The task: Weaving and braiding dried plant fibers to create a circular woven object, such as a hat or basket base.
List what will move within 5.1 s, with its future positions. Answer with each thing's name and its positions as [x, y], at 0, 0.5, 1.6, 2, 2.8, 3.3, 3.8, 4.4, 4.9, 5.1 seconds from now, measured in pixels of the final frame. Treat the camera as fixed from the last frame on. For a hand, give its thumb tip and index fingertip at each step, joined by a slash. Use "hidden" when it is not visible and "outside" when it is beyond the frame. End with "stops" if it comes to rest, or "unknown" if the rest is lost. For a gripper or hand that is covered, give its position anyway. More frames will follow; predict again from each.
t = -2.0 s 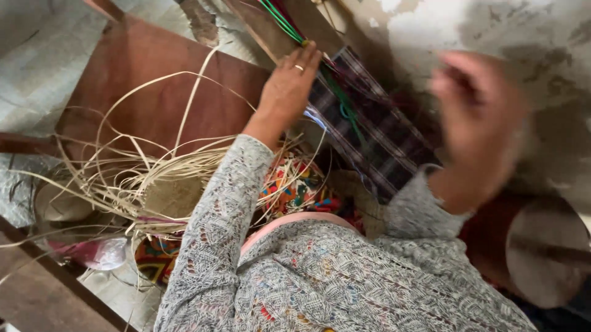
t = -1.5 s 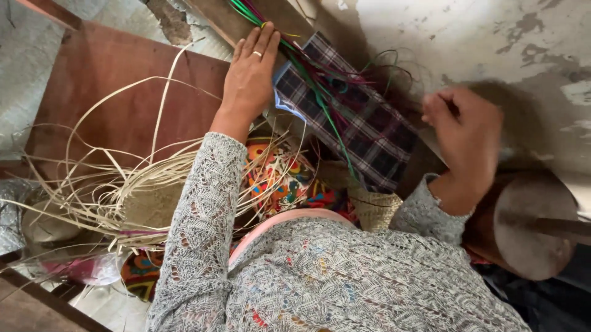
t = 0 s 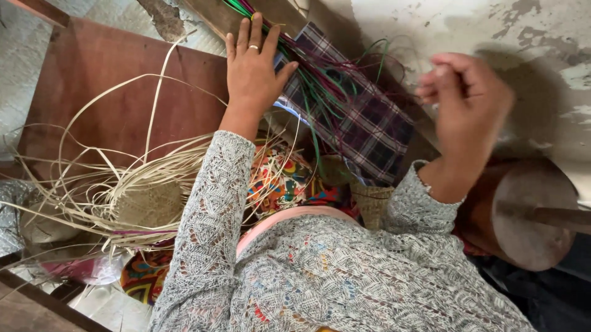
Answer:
magenta dyed fiber strand: hidden [385, 93] [395, 90] [389, 118] [377, 85] [379, 87] [309, 120] [199, 172] [123, 170] [158, 103]
left hand: [295, 61]/[277, 24] [295, 63]/[276, 27] [294, 63]/[274, 25] [294, 63]/[274, 25] [294, 64]/[274, 26] [294, 62]/[273, 24] [294, 57]/[268, 11] [199, 194]/[211, 170] outside [26, 311]/outside
right hand: [442, 67]/[431, 63] [401, 103]/[398, 112] [423, 79]/[416, 77] [417, 82]/[406, 85] [389, 101]/[383, 102] [388, 102]/[387, 102] [581, 230]/[555, 220] [217, 186]/[214, 189] [191, 98]/[187, 101] [204, 77]/[189, 71]

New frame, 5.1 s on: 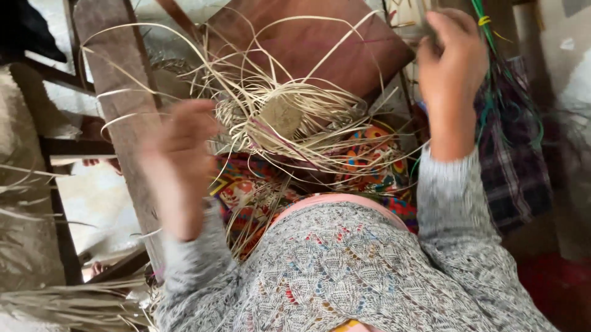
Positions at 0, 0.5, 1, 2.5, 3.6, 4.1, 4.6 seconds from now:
magenta dyed fiber strand: [369, 41] [298, 38] [209, 34] [280, 69] [437, 97] [344, 123] hidden
left hand: [213, 122]/[208, 107] [245, 121]/[242, 126] [268, 145]/[296, 138] [328, 133]/[328, 119] [307, 141]/[312, 135] [319, 122]/[334, 122] [251, 70]/[238, 54]
right hand: [423, 43]/[420, 30] [337, 117]/[337, 121] [347, 98]/[344, 98] [328, 132]/[326, 128] [581, 73]/[574, 69] [362, 126]/[358, 124] [540, 75]/[530, 85]

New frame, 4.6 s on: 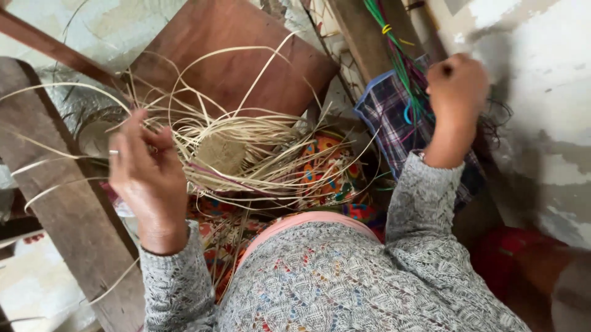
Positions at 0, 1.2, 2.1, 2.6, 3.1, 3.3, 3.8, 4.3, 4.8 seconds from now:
magenta dyed fiber strand: hidden [393, 4] [258, 111] [232, 135] [220, 167] [183, 163] [177, 204] [173, 202] [144, 139]
left hand: [164, 121]/[143, 110] [266, 144]/[275, 126] [217, 156]/[217, 155] [205, 156]/[204, 161] [207, 172]/[216, 153] [169, 150]/[186, 139] [120, 145]/[132, 145] [95, 147]/[110, 146] [193, 151]/[192, 136]
right hand: [442, 69]/[437, 79] [372, 27]/[384, 25] [311, 70]/[309, 67] [250, 138]/[248, 136] [228, 153]/[227, 157] [213, 213]/[218, 216] [225, 240]/[230, 241] [236, 220]/[237, 223] [197, 142]/[197, 138]

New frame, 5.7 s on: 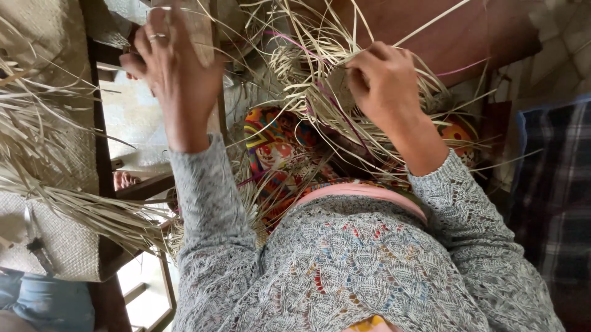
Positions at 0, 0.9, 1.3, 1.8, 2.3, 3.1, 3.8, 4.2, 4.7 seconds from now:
partly woven straw basket with loose fibers: [340, 88] [348, 86] [340, 93] [335, 99] [331, 98] [333, 99] [335, 100] stops
magenta dyed fiber strand: [323, 59] [312, 69] [327, 74] [311, 78] [316, 75] [318, 73] [324, 73] [323, 80] [325, 84]
left hand: [224, 56]/[193, 22] [301, 65]/[304, 64] [315, 74]/[317, 66] [291, 84]/[288, 47] [308, 78]/[313, 78] [316, 77]/[317, 71] [314, 79]/[319, 74] [314, 85]/[317, 79] [319, 87]/[321, 82]
right hand: [352, 70]/[349, 67] [400, 49]/[404, 48] [328, 74]/[334, 72] [333, 73]/[327, 78] [323, 71]/[327, 70] [325, 71]/[329, 69] [336, 69]/[340, 68] [331, 72]/[333, 69] [330, 100]/[334, 102]

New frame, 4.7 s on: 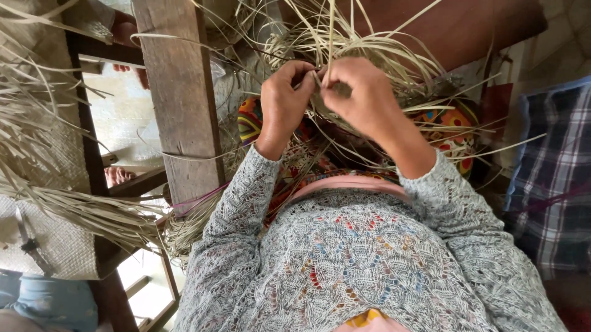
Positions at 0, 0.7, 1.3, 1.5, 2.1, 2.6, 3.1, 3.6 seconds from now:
magenta dyed fiber strand: [319, 72] [323, 75] [344, 40] [333, 43] [337, 58] [329, 63] [328, 61] [334, 65]
left hand: [312, 76]/[315, 70] [315, 76]/[317, 71] [315, 76]/[312, 74] [314, 77]/[316, 67] [312, 80]/[312, 72] [312, 79]/[310, 76] stops
right hand: [324, 88]/[328, 91] [327, 93]/[326, 89] [337, 70]/[331, 72] [324, 73]/[322, 72] [318, 101]/[323, 94] [318, 101]/[315, 94] [331, 82]/[339, 85] [325, 81]/[328, 81]

